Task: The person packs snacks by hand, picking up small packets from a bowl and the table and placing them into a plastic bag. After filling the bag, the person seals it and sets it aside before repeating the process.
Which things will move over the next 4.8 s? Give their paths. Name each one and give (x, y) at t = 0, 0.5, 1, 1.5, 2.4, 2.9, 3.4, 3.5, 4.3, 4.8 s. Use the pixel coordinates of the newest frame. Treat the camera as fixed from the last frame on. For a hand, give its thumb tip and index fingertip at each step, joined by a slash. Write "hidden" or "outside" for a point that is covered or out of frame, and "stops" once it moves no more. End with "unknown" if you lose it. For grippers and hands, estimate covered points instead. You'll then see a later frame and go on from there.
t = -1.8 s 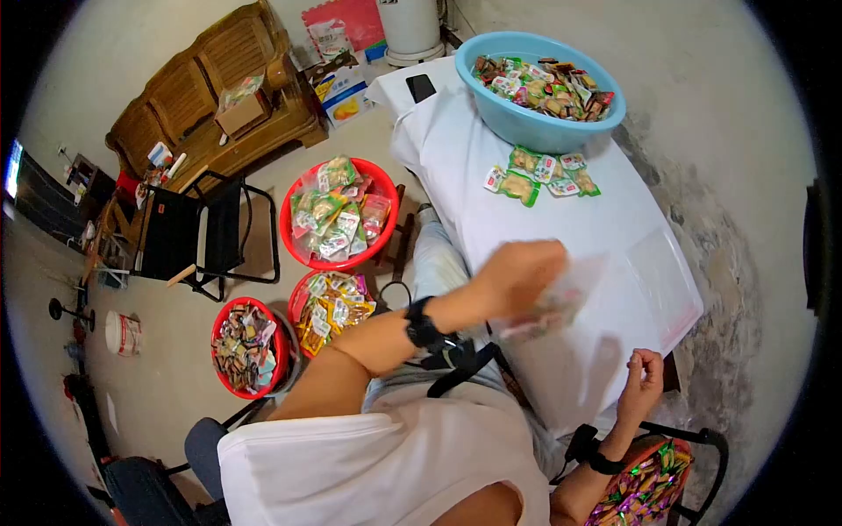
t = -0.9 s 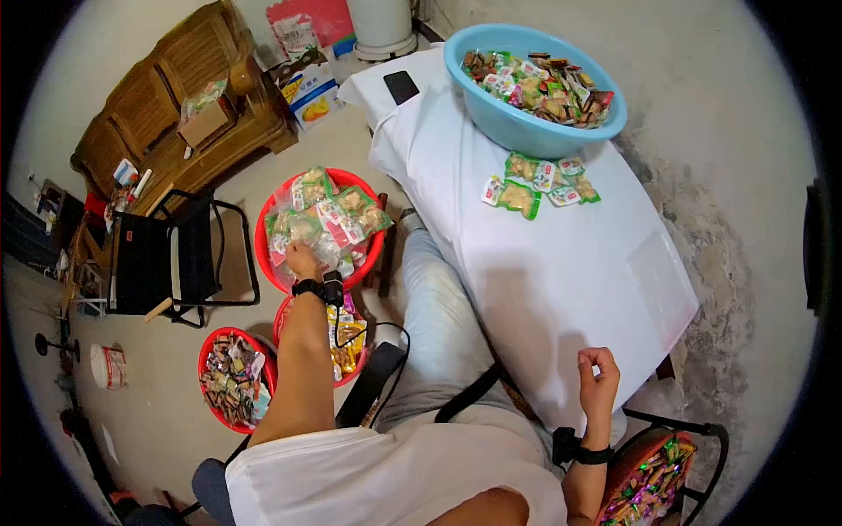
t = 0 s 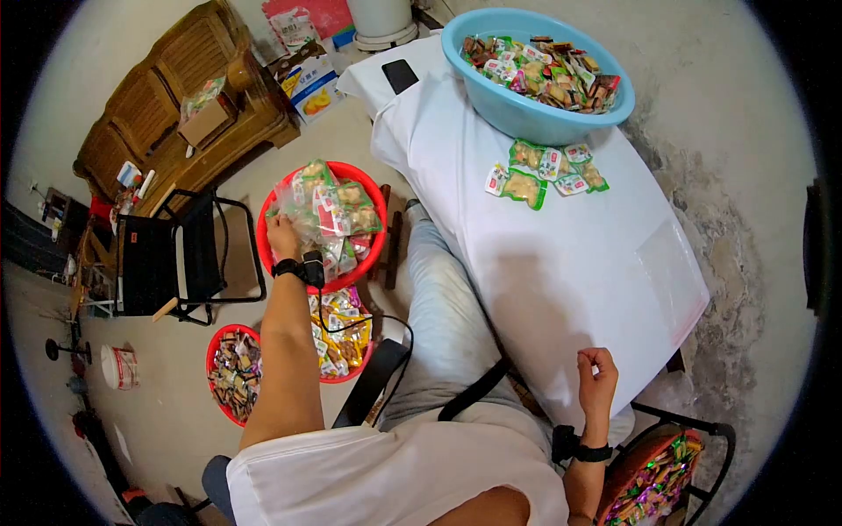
filled clear snack bag with green packets: (334, 214) (330, 216) (330, 216) (315, 211) (298, 224) stops
filled clear snack bag with brown biscuits: (360, 226) (360, 226) (360, 226) (360, 226) (334, 212) (336, 212) (333, 215) (334, 210) (352, 207) (354, 204)
left hand: (283, 212)/(287, 214) (284, 230)/(287, 232) (281, 221)/(284, 225) (277, 198)/(282, 202) (357, 190)/(355, 196) (359, 192)/(356, 196) (367, 208)/(364, 209) (369, 211)/(367, 213) (346, 202)/(324, 183) (358, 202)/(339, 183)
right hand: (584, 353)/(583, 354) (579, 351)/(579, 351) (581, 352)/(581, 351) (583, 353)/(583, 352) (568, 349)/(567, 349) (557, 342)/(557, 342) stops

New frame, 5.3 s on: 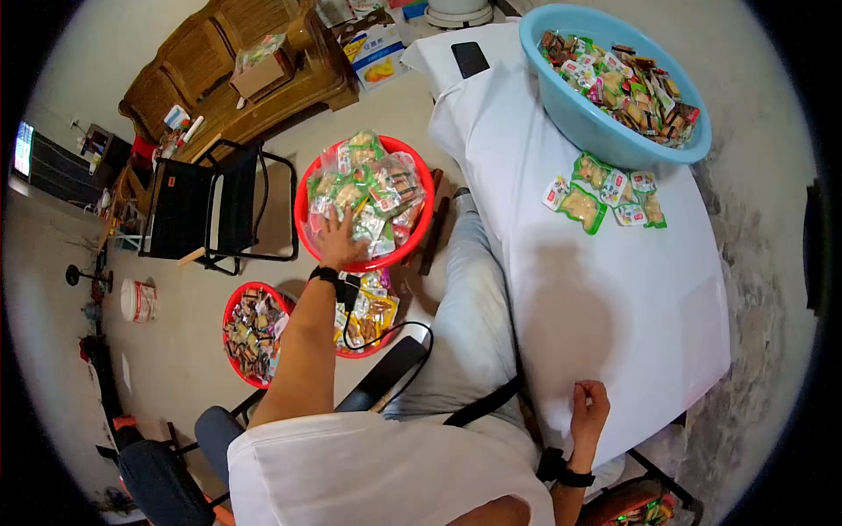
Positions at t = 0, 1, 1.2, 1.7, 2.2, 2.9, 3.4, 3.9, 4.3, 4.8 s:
left hand: (369, 239)/(346, 203) (349, 181)/(324, 169) (360, 198)/(344, 185) (345, 164)/(337, 147) (347, 167)/(339, 168) (597, 293)/(609, 273) (607, 332)/(622, 312) (608, 330)/(622, 312) (609, 331)/(623, 314) (633, 362)/(649, 341)
right hand: (581, 385)/(580, 385) (568, 384)/(569, 382) (566, 382)/(567, 380) (565, 377)/(565, 375) (566, 367)/(569, 367) (661, 399)/(673, 392) (684, 389)/(687, 388) (692, 385)/(695, 390) (700, 386)/(702, 392) (670, 383)/(675, 371)

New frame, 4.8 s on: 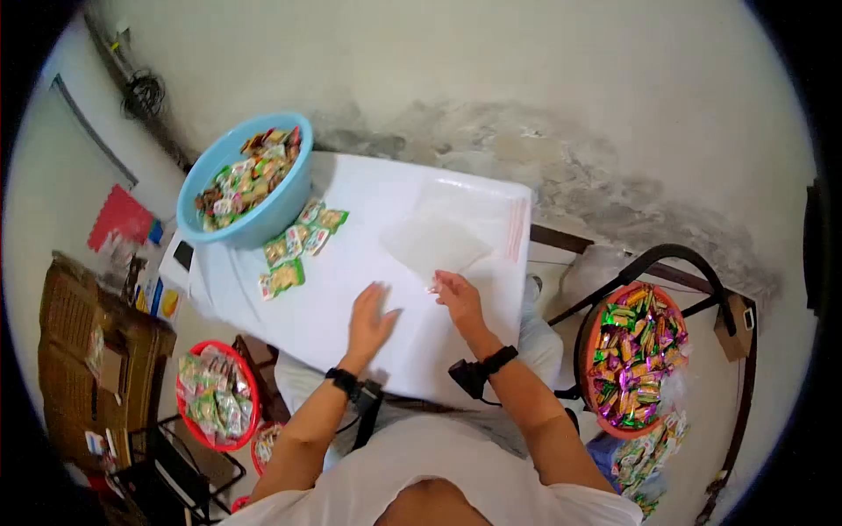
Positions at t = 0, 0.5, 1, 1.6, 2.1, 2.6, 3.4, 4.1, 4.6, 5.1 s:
clear zip bag: (435, 243) (419, 282) (408, 289) (404, 289) (410, 288) (413, 299) (392, 289) (397, 279) (398, 287) (400, 291)
left hand: (393, 309)/(384, 288) (373, 321)/(377, 314) (357, 325)/(358, 313) (369, 335)/(373, 329) (371, 334)/(375, 331) (372, 335)/(374, 333) (392, 331)/(393, 327) (396, 319)/(392, 298) (287, 291)/(273, 268) (275, 294)/(276, 292)
right hand: (440, 282)/(438, 270) (436, 328)/(431, 308) (385, 349)/(388, 337) (382, 342)/(389, 339) (384, 336)/(387, 338) (385, 335)/(387, 333) (386, 323)/(379, 317) (394, 318)/(392, 316) (392, 324)/(392, 322) (391, 327)/(395, 324)

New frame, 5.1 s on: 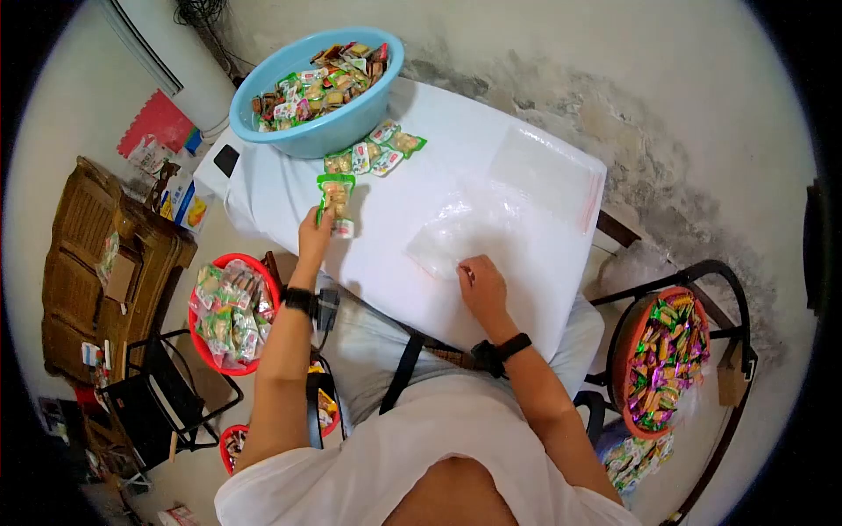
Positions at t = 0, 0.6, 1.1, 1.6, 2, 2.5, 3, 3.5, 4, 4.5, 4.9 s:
clear zip bag: (467, 233) (469, 234) (468, 236) (482, 225) (493, 240) (471, 255) (463, 264) (482, 256) (498, 244) (496, 252) (487, 262)
green and white snack packet: (337, 205) (433, 289) (456, 257) (467, 231) (496, 245) (482, 260) (483, 277) (494, 256) (499, 238) (510, 245) (513, 267)
left hand: (335, 210)/(334, 208) (426, 295)/(430, 282) (447, 282)/(450, 262) (464, 246)/(466, 232) (494, 257)/(499, 238) (465, 263)/(473, 250) (463, 272)/(470, 265) (474, 263)/(482, 254) (473, 266)/(482, 256) (494, 254)/(499, 245) (492, 266)/(497, 260)
right hand: (460, 268)/(465, 265) (462, 274)/(464, 271) (452, 284)/(453, 278) (465, 275)/(467, 272) (474, 273)/(477, 269) (505, 229)/(507, 210) (492, 226)/(491, 226) (457, 302)/(461, 278) (475, 299)/(472, 292) (548, 244)/(546, 236) (529, 237)/(521, 236)

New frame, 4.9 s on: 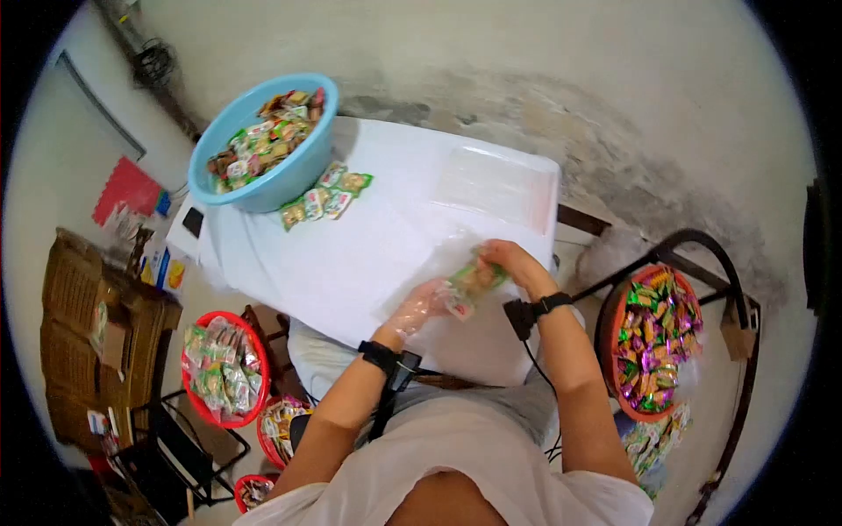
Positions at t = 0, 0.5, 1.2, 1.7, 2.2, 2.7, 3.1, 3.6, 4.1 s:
clear zip bag: (443, 284) (436, 278) (430, 271) (437, 276) (437, 279) (444, 278) (445, 270) stops
green and white snack packet: (472, 284) (467, 273) (473, 262) stops
green and white snack packet: (301, 209) (301, 209) (301, 209) (299, 208) (315, 263) (321, 274) (403, 342) (434, 290) (460, 257)
left hand: (448, 288)/(455, 280) (445, 281)/(443, 261) (354, 286)/(362, 279) (307, 229)/(305, 218) (301, 273)/(294, 276) (314, 282)/(313, 272) (391, 342)/(397, 336) (426, 311)/(428, 289) (450, 272)/(443, 253)
right hand: (483, 251)/(475, 252) (457, 241)/(459, 245) (437, 313)/(440, 285) (434, 324)/(431, 310) (438, 322)/(436, 309) (431, 313)/(435, 310) (435, 306)/(436, 303) (433, 317)/(433, 312) (436, 314)/(437, 311)

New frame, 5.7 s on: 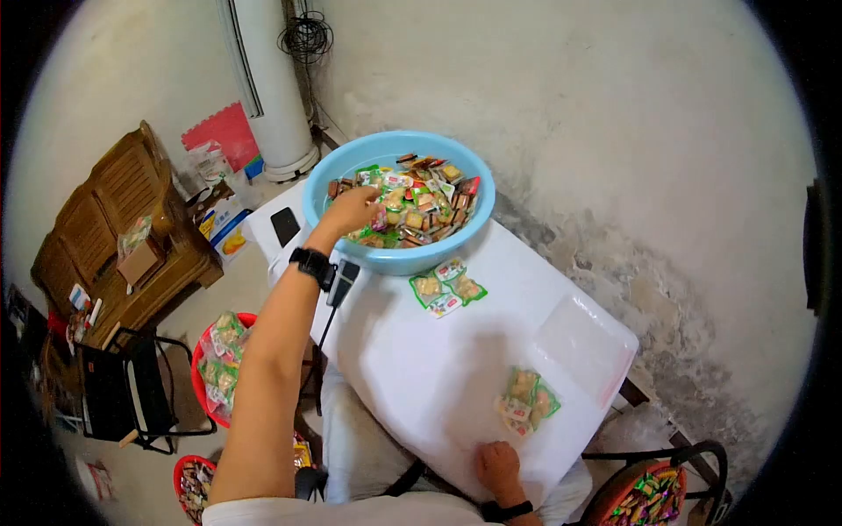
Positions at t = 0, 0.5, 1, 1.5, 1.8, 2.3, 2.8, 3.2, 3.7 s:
left hand: (380, 204)/(377, 191) (431, 167)/(442, 149) (428, 182)/(446, 171) (380, 207)/(395, 185) (451, 201)/(463, 170) (418, 190)/(418, 180) (395, 212)/(384, 180) (397, 186)/(391, 188) (408, 200)/(399, 187)
right hand: (480, 451)/(481, 449) (471, 471)/(475, 464) (472, 471)/(470, 465) (469, 466)/(473, 461) stops

